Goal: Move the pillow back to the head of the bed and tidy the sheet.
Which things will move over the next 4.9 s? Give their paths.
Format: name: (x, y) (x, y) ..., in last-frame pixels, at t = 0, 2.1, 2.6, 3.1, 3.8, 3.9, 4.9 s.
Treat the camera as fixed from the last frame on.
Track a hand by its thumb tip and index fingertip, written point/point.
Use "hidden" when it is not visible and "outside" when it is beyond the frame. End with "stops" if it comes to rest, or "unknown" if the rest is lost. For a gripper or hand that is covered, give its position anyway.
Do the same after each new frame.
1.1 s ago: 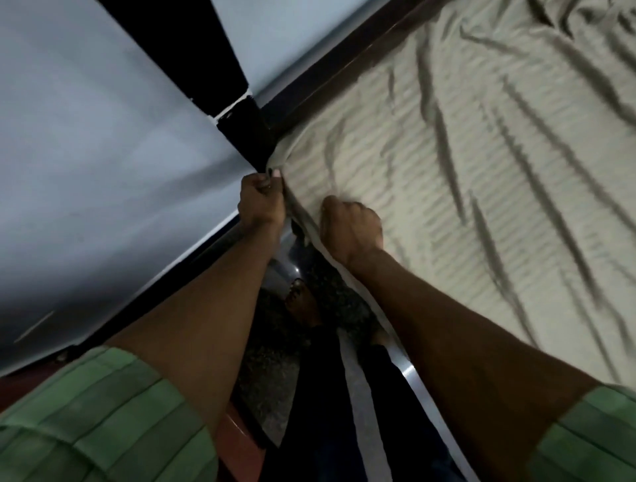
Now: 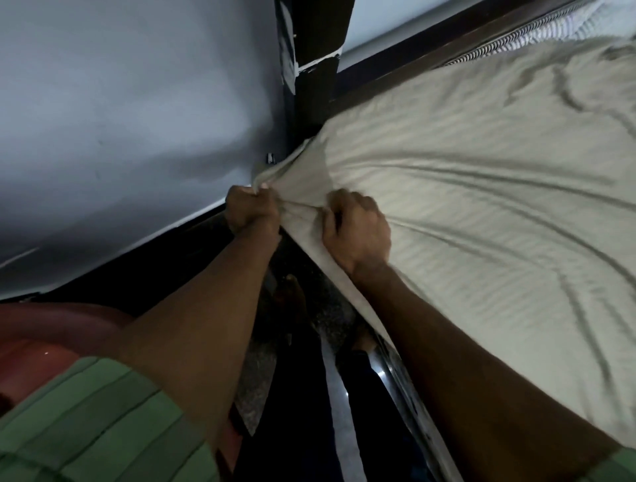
beige striped bed sheet: (497, 209) (457, 219) (446, 219) (436, 219) (444, 217) (450, 218) (455, 197)
left hand: (260, 183)/(251, 194) (306, 166)/(318, 175) unknown
right hand: (325, 212)/(336, 209) (331, 253)/(324, 239) unknown

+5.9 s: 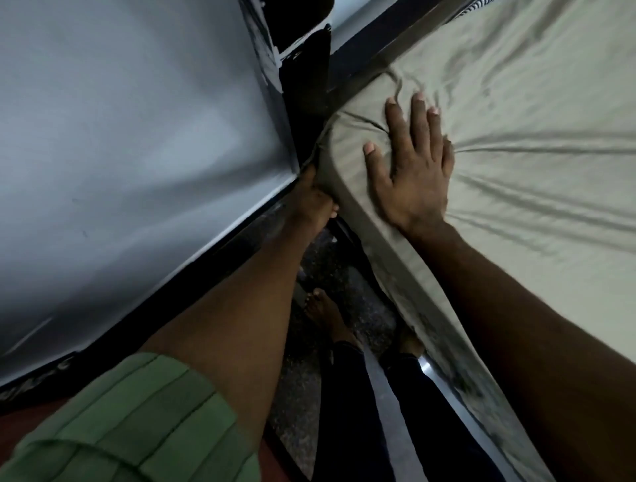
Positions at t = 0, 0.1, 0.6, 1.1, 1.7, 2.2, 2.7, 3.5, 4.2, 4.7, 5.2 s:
beige striped bed sheet: (517, 179) (514, 186) (504, 209) (483, 214) (500, 212) (548, 229) (548, 229) (548, 229) (548, 229) outside outside
left hand: (329, 196)/(327, 166) (315, 218)/(320, 196) (328, 210)/(329, 185) (282, 186)/(321, 194) (315, 206)/(342, 216) (358, 277)/(358, 284) outside unknown
right hand: (373, 144)/(399, 103) (381, 150)/(408, 111) (423, 172)/(443, 141) (348, 269)/(342, 250) (350, 252)/(356, 241) (386, 309)/(376, 307) outside outside outside outside outside

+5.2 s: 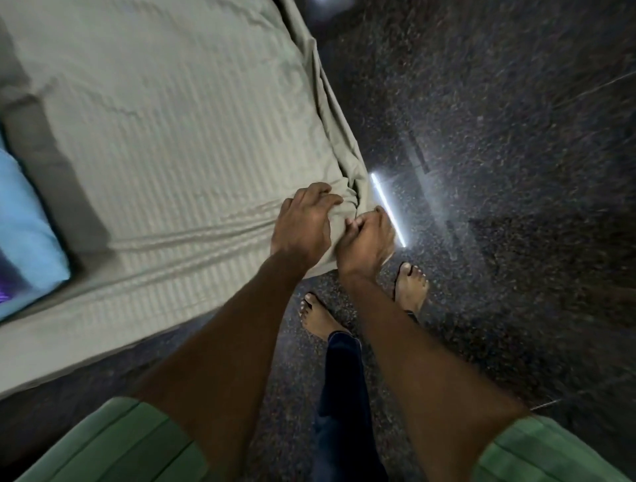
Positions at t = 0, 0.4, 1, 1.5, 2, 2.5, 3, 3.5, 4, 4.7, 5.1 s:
beige striped bed sheet: (169, 149) (174, 160) (179, 169) (192, 172) (190, 164) (194, 182) (203, 192) (210, 198) (223, 214) stops
left hand: (323, 219)/(337, 199) (309, 198)/(318, 184) (316, 238)/(334, 213) (330, 237)/(332, 217) (331, 230)/(336, 217) (308, 298)/(321, 290) (315, 282)/(324, 274) (292, 282)/(311, 272) (273, 278)/(298, 264) (260, 292)/(290, 269) (257, 279)/(283, 262)
right hand: (352, 222)/(355, 224) (324, 244)/(313, 221) (365, 253)/(363, 234) (325, 280)/(343, 244) (314, 270)/(340, 239) (316, 286)/(330, 266) (343, 291)/(349, 267) (340, 280)/(338, 261) (346, 266)/(342, 265) (346, 252)/(330, 250) (340, 256)/(328, 250)

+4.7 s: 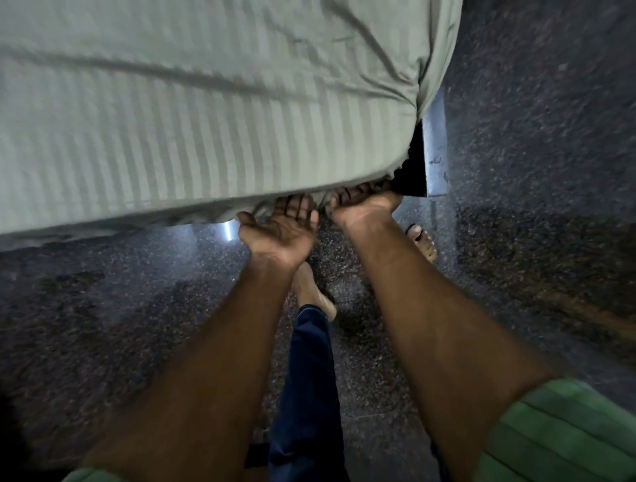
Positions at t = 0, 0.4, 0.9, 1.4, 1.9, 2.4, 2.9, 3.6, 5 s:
beige striped bed sheet: (204, 104) (200, 98) (209, 114) (207, 99) outside outside outside outside outside
left hand: (246, 208)/(295, 187) (247, 185)/(288, 173) (232, 220)/(275, 210) (232, 194)/(279, 187) (337, 208)/(356, 211) outside unknown
right hand: (383, 180)/(367, 168) (376, 182)/(357, 172) (345, 190)/(342, 195) (360, 173)/(337, 166) (374, 218)/(360, 215) outside unknown

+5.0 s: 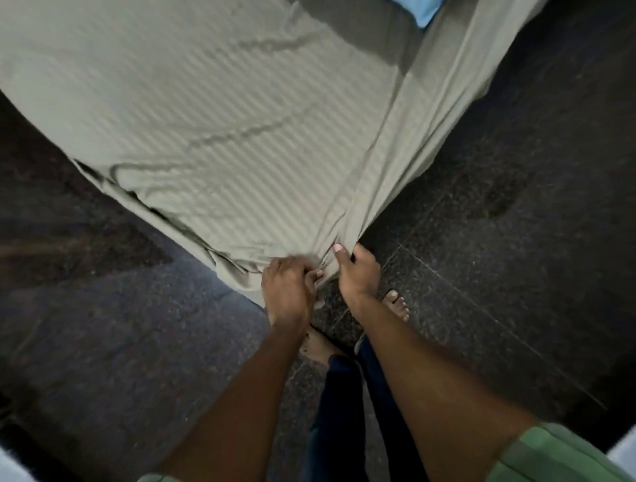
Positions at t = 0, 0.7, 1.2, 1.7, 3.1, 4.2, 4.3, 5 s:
beige striped bed sheet: (278, 109) (278, 143) (285, 165) (295, 183) (304, 189) (308, 193) (308, 193) (306, 205)
left hand: (314, 276)/(310, 275) (306, 308)/(306, 297) (289, 317)/(281, 298) (311, 310)/(316, 308) (311, 285)/(315, 267) (335, 302)/(337, 292) (328, 304)/(328, 297) (314, 295)/(313, 280)
right hand: (340, 246)/(342, 263) (387, 308)/(387, 314) (324, 278)/(325, 280) (317, 303)/(316, 306) (359, 242)/(344, 243) (353, 271)/(348, 272) (336, 289)/(336, 293) (337, 263)/(324, 263)

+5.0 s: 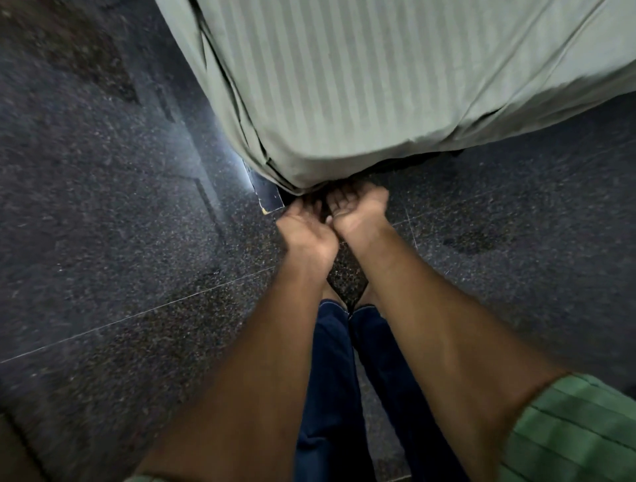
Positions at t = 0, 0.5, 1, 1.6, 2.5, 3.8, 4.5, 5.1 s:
beige striped bed sheet: (373, 70) (376, 61) outside outside outside outside outside outside
left hand: (303, 204)/(314, 184) (313, 188)/(319, 170) (388, 198)/(410, 194) unknown
right hand: (356, 183)/(337, 175) (396, 146)/(355, 131) (446, 174)/(427, 179) unknown

